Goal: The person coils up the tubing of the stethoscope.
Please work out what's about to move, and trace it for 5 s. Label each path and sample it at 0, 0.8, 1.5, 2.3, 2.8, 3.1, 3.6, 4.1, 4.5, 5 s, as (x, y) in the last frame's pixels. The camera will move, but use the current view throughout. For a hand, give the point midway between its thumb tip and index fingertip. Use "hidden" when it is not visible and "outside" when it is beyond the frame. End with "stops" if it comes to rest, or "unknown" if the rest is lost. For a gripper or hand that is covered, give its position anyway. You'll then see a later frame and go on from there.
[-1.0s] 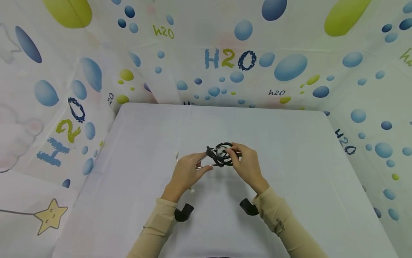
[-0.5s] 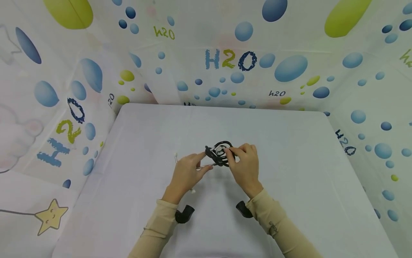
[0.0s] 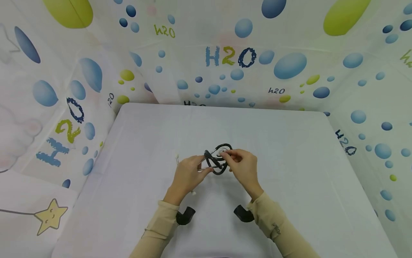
black stethoscope: (213, 160) (214, 159) (210, 153) (203, 161) (204, 160) (207, 161) (205, 153) (205, 155) (203, 159) (202, 161)
left hand: (205, 164) (203, 161) (198, 157) (194, 162) (194, 161) (197, 161) (195, 155) (196, 154) (194, 157) (192, 163)
right hand: (218, 153) (227, 154) (224, 171) (230, 193) (224, 165) (226, 169) (230, 150) (218, 172) (208, 189) (213, 205)

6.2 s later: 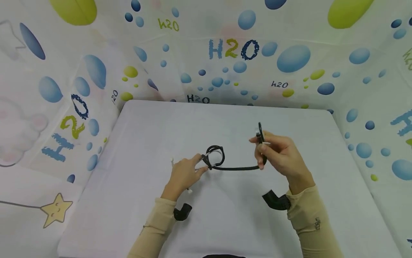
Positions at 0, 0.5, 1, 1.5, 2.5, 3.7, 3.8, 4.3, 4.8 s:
black stethoscope: (210, 163) (232, 171) (236, 181) (223, 154) (202, 139) (209, 151) stops
left hand: (200, 164) (217, 176) (223, 184) (212, 160) (193, 144) (199, 154) (199, 155) (200, 155) (202, 155)
right hand: (249, 147) (240, 99) (235, 112) (224, 141) (225, 152) (217, 151) stops

